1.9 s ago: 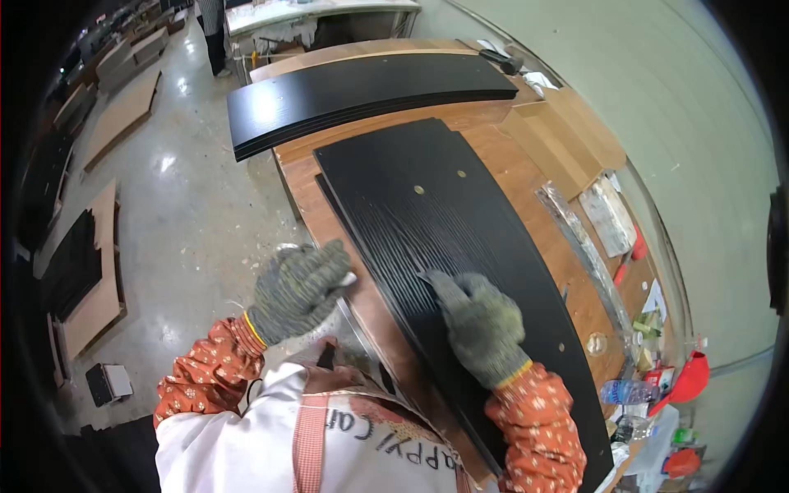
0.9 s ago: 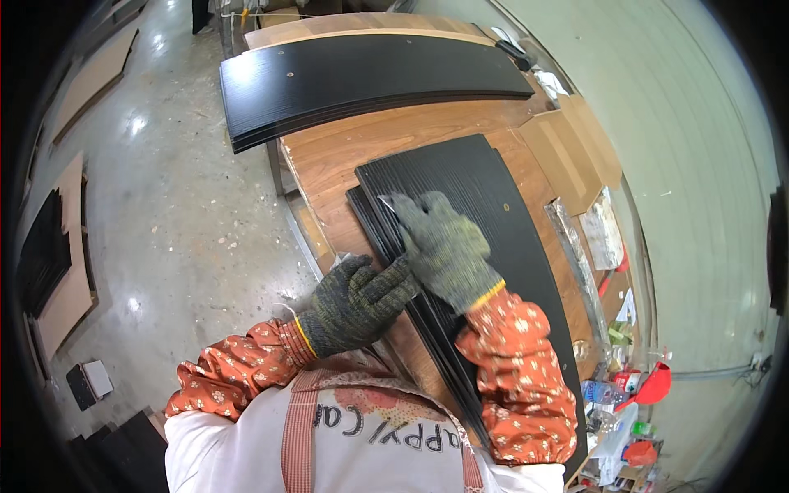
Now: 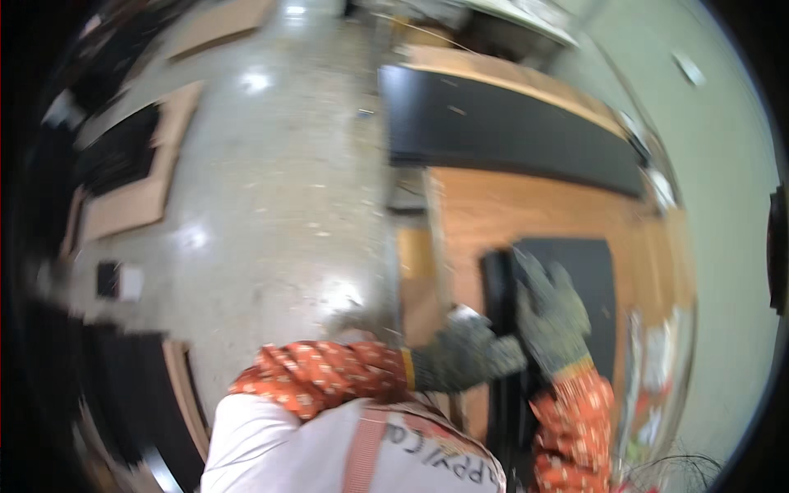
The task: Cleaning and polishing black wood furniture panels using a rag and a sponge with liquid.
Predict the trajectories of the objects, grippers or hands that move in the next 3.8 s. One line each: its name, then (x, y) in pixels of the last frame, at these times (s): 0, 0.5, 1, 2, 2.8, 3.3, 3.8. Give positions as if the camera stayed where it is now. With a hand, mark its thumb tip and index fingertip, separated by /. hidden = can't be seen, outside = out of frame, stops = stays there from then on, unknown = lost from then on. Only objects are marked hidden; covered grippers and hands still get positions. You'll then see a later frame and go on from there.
black wood-grain panel: (579, 357) (594, 311) (550, 393) (544, 427) outside outside outside
small white rag: (464, 314) (561, 345) (653, 368) (633, 315) outside outside outside
left hand: (502, 359)/(521, 356) (587, 421)/(589, 396) (647, 364)/(638, 342) (631, 318)/(642, 296) outside outside (595, 480)/(601, 478)
right hand: (532, 287)/(533, 255) (631, 331)/(641, 313) (648, 376)/(661, 362) (591, 460)/(588, 459) outside outside outside

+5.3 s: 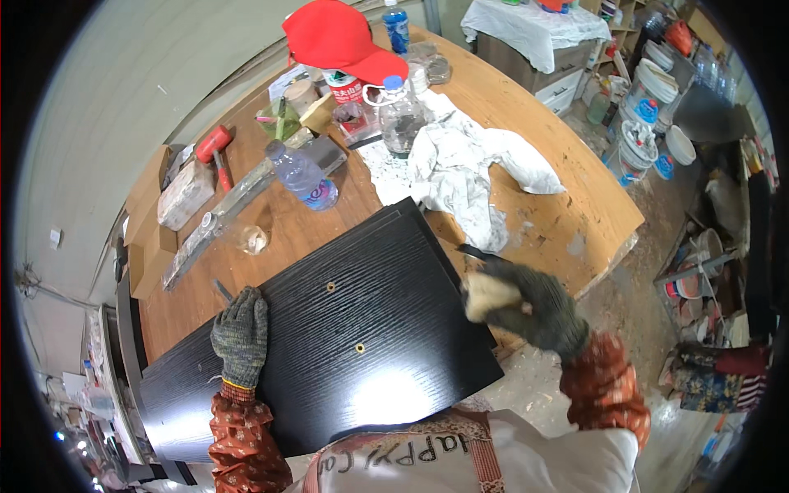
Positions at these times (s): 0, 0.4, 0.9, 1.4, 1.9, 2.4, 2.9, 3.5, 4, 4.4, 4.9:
black wood-grain panel: (302, 351) (306, 360) (300, 393) (273, 383) (218, 417) (174, 463) (159, 460) (164, 434) (155, 425) (162, 441) (155, 446)
pale yellow sponge: (489, 296) (454, 265) (553, 360) (387, 425) (261, 442) (191, 448) (185, 450) (188, 447) (173, 418) (144, 353) (193, 342)
left hand: (258, 303)/(252, 292) (260, 300)/(254, 289) (259, 314)/(257, 293) (178, 363)/(174, 348) (160, 419)/(153, 405) (166, 423)/(161, 409) (164, 419)/(161, 407) (218, 444)/(216, 439) (207, 454)/(216, 449) (202, 458)/(212, 459) (193, 455)/(203, 456)
right hand: (481, 304)/(476, 261) (459, 288)/(457, 242) (523, 367)/(556, 336) (369, 444)/(376, 434) (252, 463)/(248, 452) (196, 466)/(180, 459) (184, 472)/(169, 465) (175, 463)/(167, 455) (163, 436)/(154, 425) (142, 383)/(133, 369) (181, 355)/(188, 342)

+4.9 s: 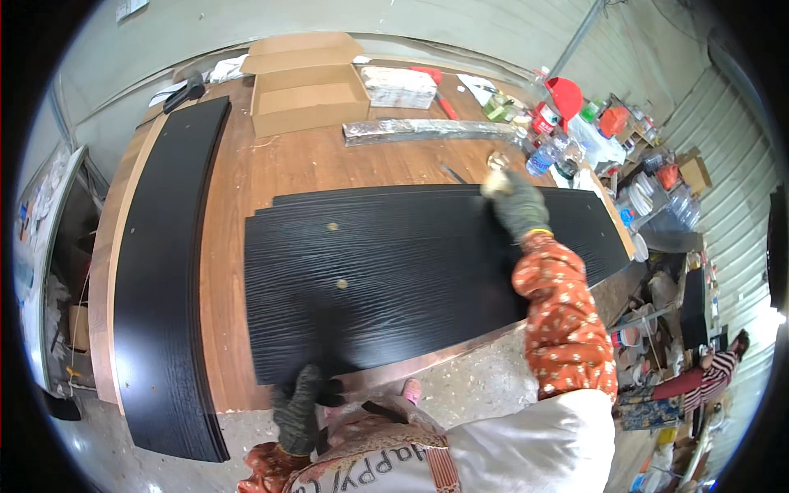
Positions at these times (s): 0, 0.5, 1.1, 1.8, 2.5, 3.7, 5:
black wood-grain panel: (438, 271) (548, 245) (507, 251) (413, 273) stops
small white rag: (587, 213) (587, 213) (587, 213) (587, 213) (584, 193) (408, 187) (567, 184)
pale yellow sponge: (496, 184) (550, 186) (604, 186) (611, 188) (574, 181) stops
clear bottle with white cap: (503, 153) (503, 153) (503, 153) (503, 153) (483, 149) (337, 249) (395, 113)
left hand: (307, 368)/(320, 372) (359, 356)/(381, 367) (314, 279)/(295, 285) (605, 253)/(597, 237) (495, 154)/(476, 142) (344, 254)/(310, 236) (402, 137)/(382, 112)
right hand: (481, 185)/(491, 180) (536, 190)/(539, 188) (588, 189)/(587, 191) (599, 195)/(599, 184) (601, 214)/(602, 202) (437, 213)/(423, 190) (554, 200)/(555, 189)

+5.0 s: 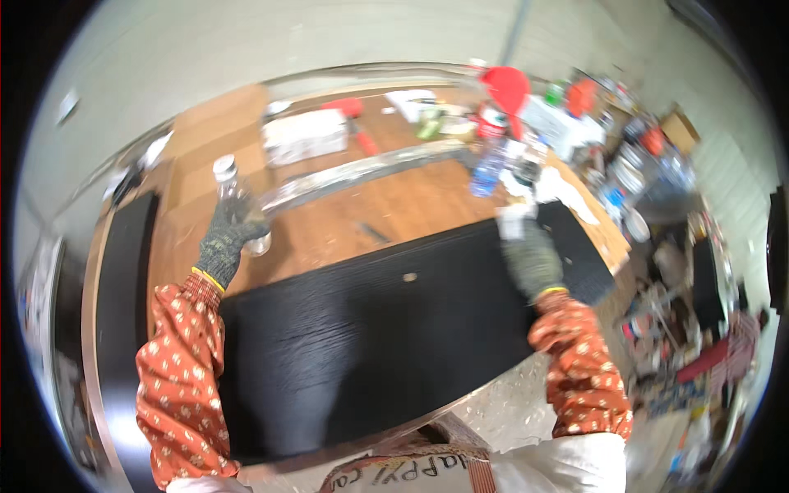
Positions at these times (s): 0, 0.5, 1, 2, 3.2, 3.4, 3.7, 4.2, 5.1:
black wood-grain panel: (388, 339) (388, 339) (388, 330) (417, 293) (477, 289) (464, 314) (445, 318) (354, 360) (321, 349)
small white rag: (514, 219) (561, 209) (457, 251) (429, 305) (552, 255) (449, 226) (239, 308) (139, 371) (176, 399)
clear bottle with white cap: (240, 206) (301, 203) stops
left hand: (260, 230)/(241, 201) (326, 249)/(307, 228) (408, 426)/(420, 389) (400, 249)/(379, 237) (559, 269)/(561, 228) (470, 237)/(455, 228) (314, 299)/(297, 289) (176, 356)/(158, 339) (206, 424)/(185, 411)
right hand: (498, 246)/(499, 229) (558, 221)/(559, 215) (505, 271)/(498, 247) (501, 315)/(496, 288) (568, 222)/(552, 209) (533, 215)/(524, 199) (525, 217)/(515, 203) (528, 209)/(519, 198) (428, 235)/(421, 225)

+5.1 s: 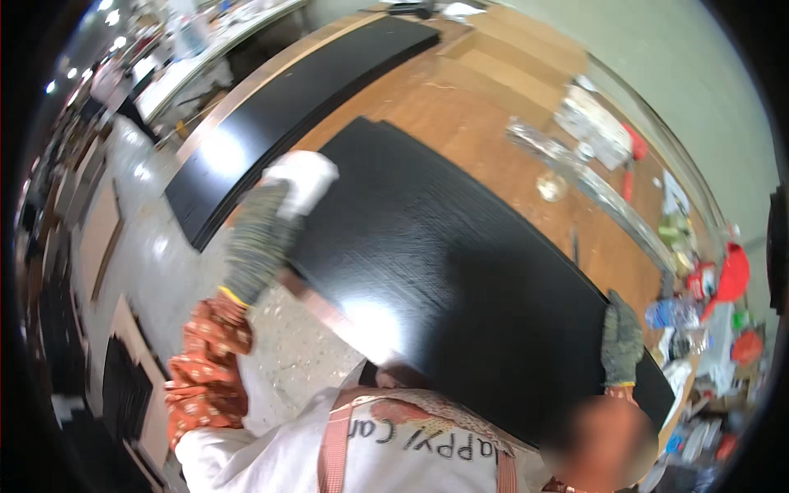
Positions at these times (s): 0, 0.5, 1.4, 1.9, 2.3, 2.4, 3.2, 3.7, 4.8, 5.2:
black wood-grain panel: (456, 283) (548, 356) (582, 380) (575, 372) (484, 316) (485, 310) (346, 228) (323, 231) (328, 263) (346, 259)
small white rag: (302, 179) (325, 146) (596, 231) stops
pale yellow sponge: (653, 357) (653, 357) (684, 377) (681, 379) (656, 356) (657, 353) (385, 116) (350, 107) (256, 190) (241, 285)
left hand: (309, 222)/(305, 196) (373, 191)/(373, 160) (616, 348)/(633, 323) (582, 336)/(604, 309) (313, 231)/(316, 204) (314, 230)/(318, 202) (326, 263)/(328, 232) (343, 293)/(342, 257) (346, 311)/(351, 283) (337, 328)/(352, 311)
right hand: (613, 313)/(615, 300) (639, 352)/(641, 345) (686, 382)/(691, 362) (683, 387)/(686, 364) (664, 363)/(672, 346) (661, 356)/(670, 337) (371, 124)/(391, 103) (344, 129)/(357, 108) (277, 196)/(279, 164) (256, 290)/(247, 255)

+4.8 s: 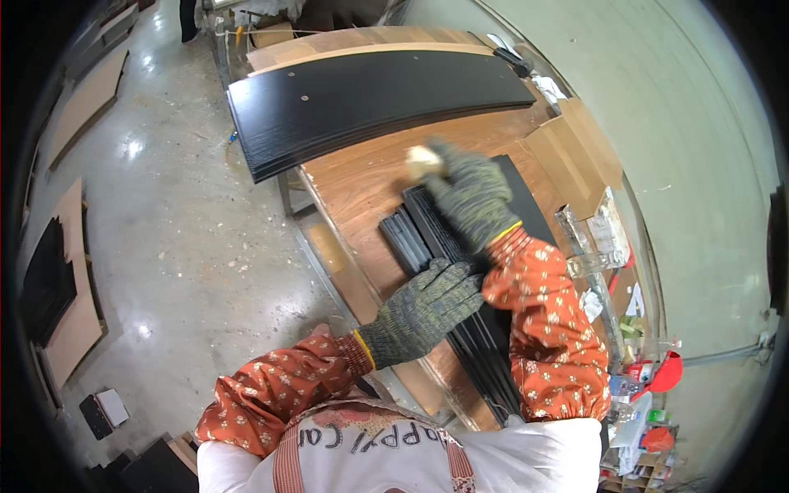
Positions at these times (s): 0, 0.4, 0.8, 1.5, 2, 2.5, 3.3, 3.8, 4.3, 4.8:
black wood-grain panel: (512, 283) (535, 288) (543, 278) (536, 296) (546, 320) (537, 352) (566, 430) (568, 444) (572, 457) (576, 467)
pale yellow sponge: (423, 161) (370, 259) (387, 217) (503, 155) (430, 172) (480, 295) outside outside outside outside
left hand: (459, 322)/(482, 300) (423, 332)/(445, 320) (375, 141)/(392, 138) (511, 148)/(518, 154) (530, 166)/(543, 168) (546, 243)/(548, 233) (553, 271)/(562, 256) (588, 409)/(601, 395) (594, 438)/(606, 423) (592, 466)/(603, 454)
right hand: (439, 181)/(450, 151) (389, 271)/(390, 226) (381, 243)/(397, 209) (496, 156)/(511, 154) (398, 190)/(413, 158) (471, 319)/(495, 310) outside outside outside outside

